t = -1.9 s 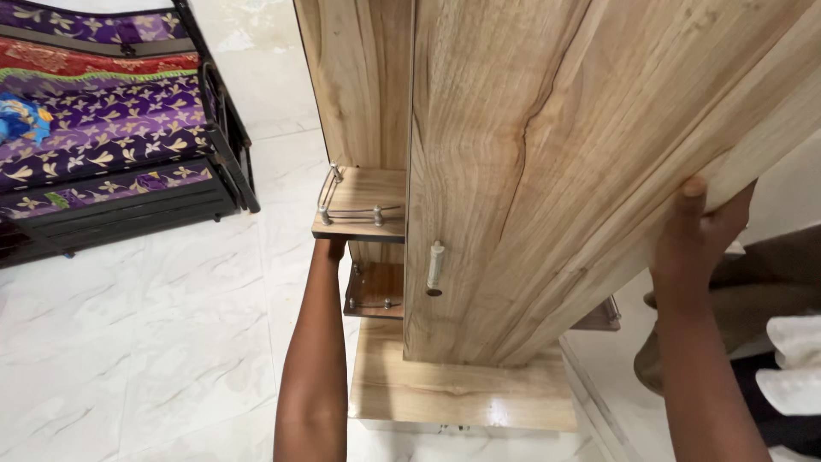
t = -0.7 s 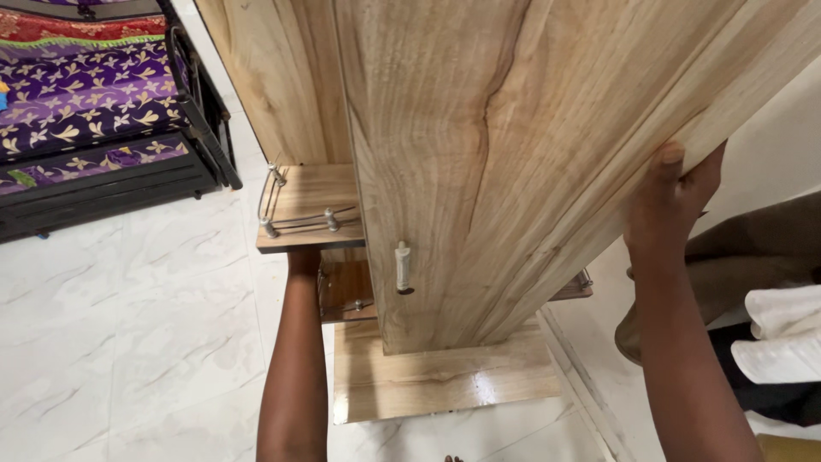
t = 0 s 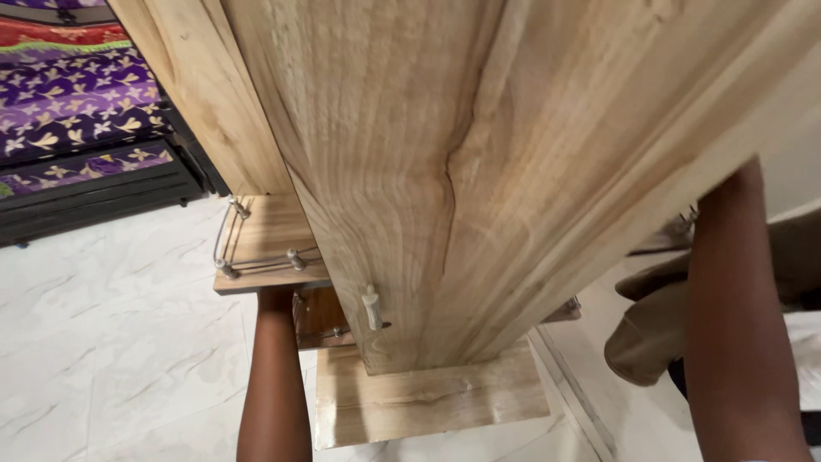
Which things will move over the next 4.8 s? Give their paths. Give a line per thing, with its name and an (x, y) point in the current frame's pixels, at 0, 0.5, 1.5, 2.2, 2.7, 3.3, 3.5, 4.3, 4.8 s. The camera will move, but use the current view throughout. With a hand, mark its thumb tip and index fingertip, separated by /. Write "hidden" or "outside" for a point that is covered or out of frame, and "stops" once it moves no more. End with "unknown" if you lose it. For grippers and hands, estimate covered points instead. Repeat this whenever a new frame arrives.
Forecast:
tall wooden cabinet with side shelves: (468, 225) (458, 212) (468, 199) (448, 203) (430, 220) (438, 182) (431, 188) (441, 181) (388, 174)
left hand: (272, 230)/(277, 214) (272, 223)/(277, 208) (281, 211)/(291, 195) (262, 204)/(274, 188) (261, 183)/(271, 170) (351, 265)/(311, 257) (360, 258)/(314, 257) (366, 258)/(314, 252) (316, 236)/(275, 223)
right hand: (704, 40)/(690, 43) (674, 39)/(666, 40) unknown

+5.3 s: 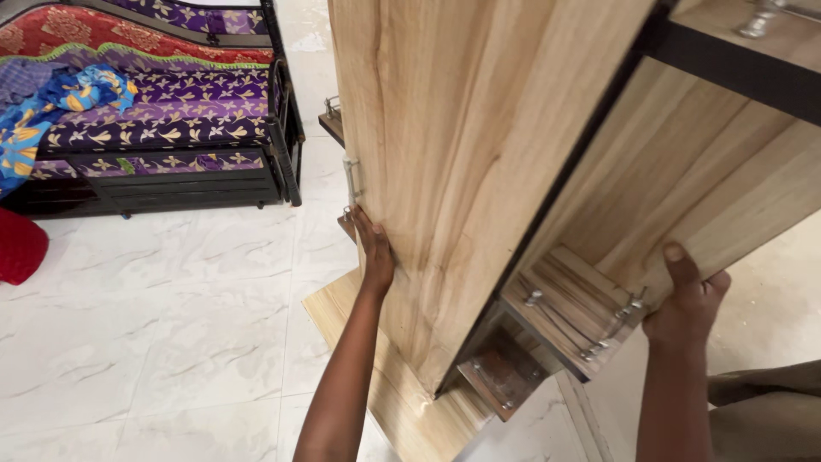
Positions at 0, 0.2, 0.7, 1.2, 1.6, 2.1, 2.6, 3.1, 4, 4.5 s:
tall wooden cabinet with side shelves: (462, 205) (452, 186) (440, 149) (429, 132) (424, 119) (420, 112) (427, 109) (415, 89) (418, 75) (419, 70)
left hand: (377, 226)/(357, 208) (369, 202)/(353, 185) (397, 204)/(375, 185) (443, 232)/(401, 203) (441, 207)/(402, 179) (439, 204)/(401, 175) (436, 191)/(398, 163) (426, 166)/(392, 141) (418, 171)/(394, 143) (416, 168)/(393, 138)
right hand: (671, 250)/(683, 224) (646, 223)/(646, 208) (603, 186)/(603, 185) (565, 206)/(561, 212) (551, 180)/(548, 194) (551, 170)/(546, 178) (548, 150)/(541, 159) (524, 121)/(521, 133) (528, 114)/(529, 117) (531, 115)/(536, 113)

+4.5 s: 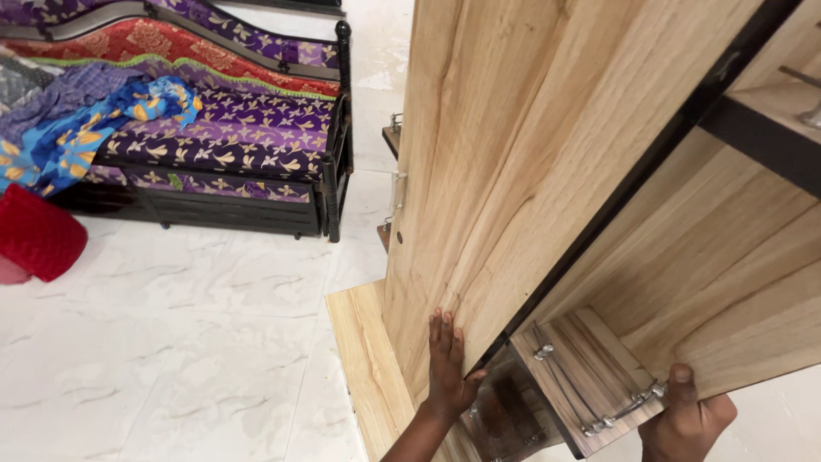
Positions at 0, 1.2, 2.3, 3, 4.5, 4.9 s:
tall wooden cabinet with side shelves: (507, 237) (500, 233) (493, 221) (596, 256) (617, 244) (602, 241)
left hand: (485, 370)/(459, 326) (491, 354)/(465, 311) (489, 342)/(461, 302) (722, 159)/(738, 74) (683, 111)/outside (669, 105)/outside
right hand: (682, 366)/(681, 344) (600, 382)/(605, 369) (588, 372)/(593, 358) outside (811, 237)/outside (784, 223)/outside

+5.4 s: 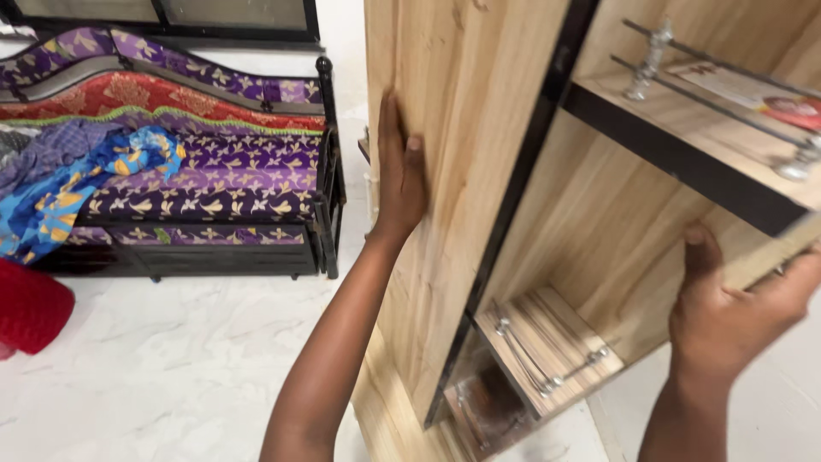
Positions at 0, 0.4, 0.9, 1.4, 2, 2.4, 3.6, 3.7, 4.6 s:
tall wooden cabinet with side shelves: (475, 237) (480, 242) (480, 242) (479, 236) (477, 236) (479, 235) (499, 228) stops
left hand: (416, 134)/(391, 95) (387, 132)/(371, 117) (381, 122)/(384, 120) (379, 119)/(384, 119) (435, 178)/(401, 141) (511, 288)/(452, 235) (509, 287)/(454, 234) (508, 286)/(452, 233) (495, 267)/(443, 220)
right hand: (686, 239)/(779, 215) (706, 240)/(779, 226) (695, 234)/(777, 217) (690, 234)/(797, 217) (691, 235)/(781, 226) (651, 284)/(708, 277) (644, 291)/(693, 288) (646, 291)/(696, 289) (629, 263)/(673, 259)

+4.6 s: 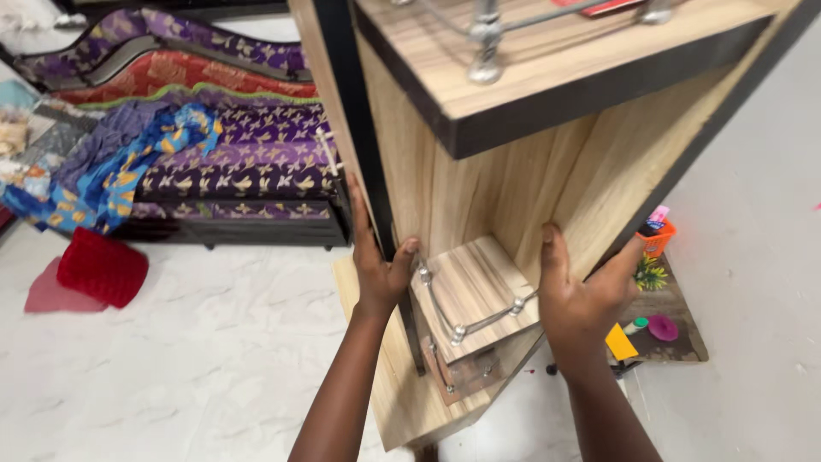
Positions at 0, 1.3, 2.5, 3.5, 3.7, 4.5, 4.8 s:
tall wooden cabinet with side shelves: (408, 193) (413, 178) (409, 168) (409, 167) (408, 165) (406, 166) (401, 168)
left hand: (413, 237)/(352, 189) (417, 239)/(367, 193) (408, 242)/(368, 200) (408, 243)/(371, 204) stops
right hand: (548, 229)/(601, 224) (556, 222)/(609, 226) (557, 219)/(598, 224) (556, 222)/(600, 222) (555, 222)/(602, 220) (554, 212)/(601, 198) (553, 208)/(601, 191)

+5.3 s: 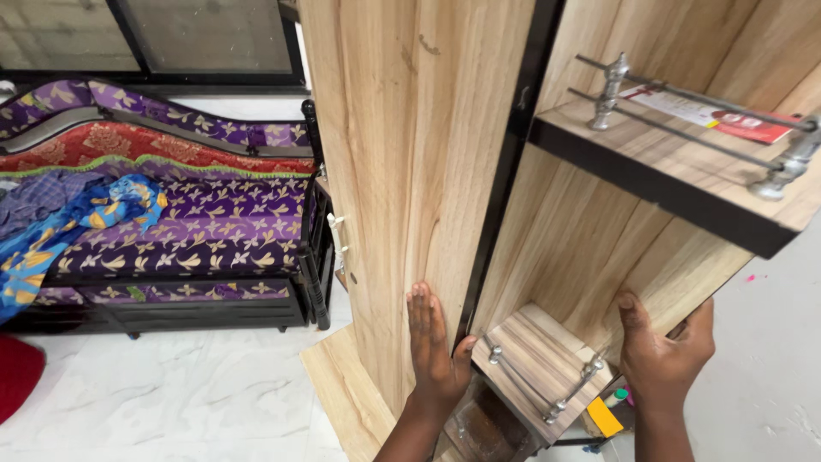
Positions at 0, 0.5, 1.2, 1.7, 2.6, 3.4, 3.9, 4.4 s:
left hand: (472, 333)/(434, 294) (480, 335)/(442, 296) (484, 340)/(451, 302) (483, 343)/(450, 304) (489, 344)/(462, 309) (485, 347)/(460, 312) (480, 364)/(448, 323) (490, 370)/(431, 331)
right hand: (622, 294)/(667, 280) (637, 298)/(682, 284) (638, 298)/(681, 288) (638, 299)/(674, 299) (630, 303)/(661, 280) (632, 288)/(655, 275) (645, 293)/(662, 284) (650, 295)/(662, 290)

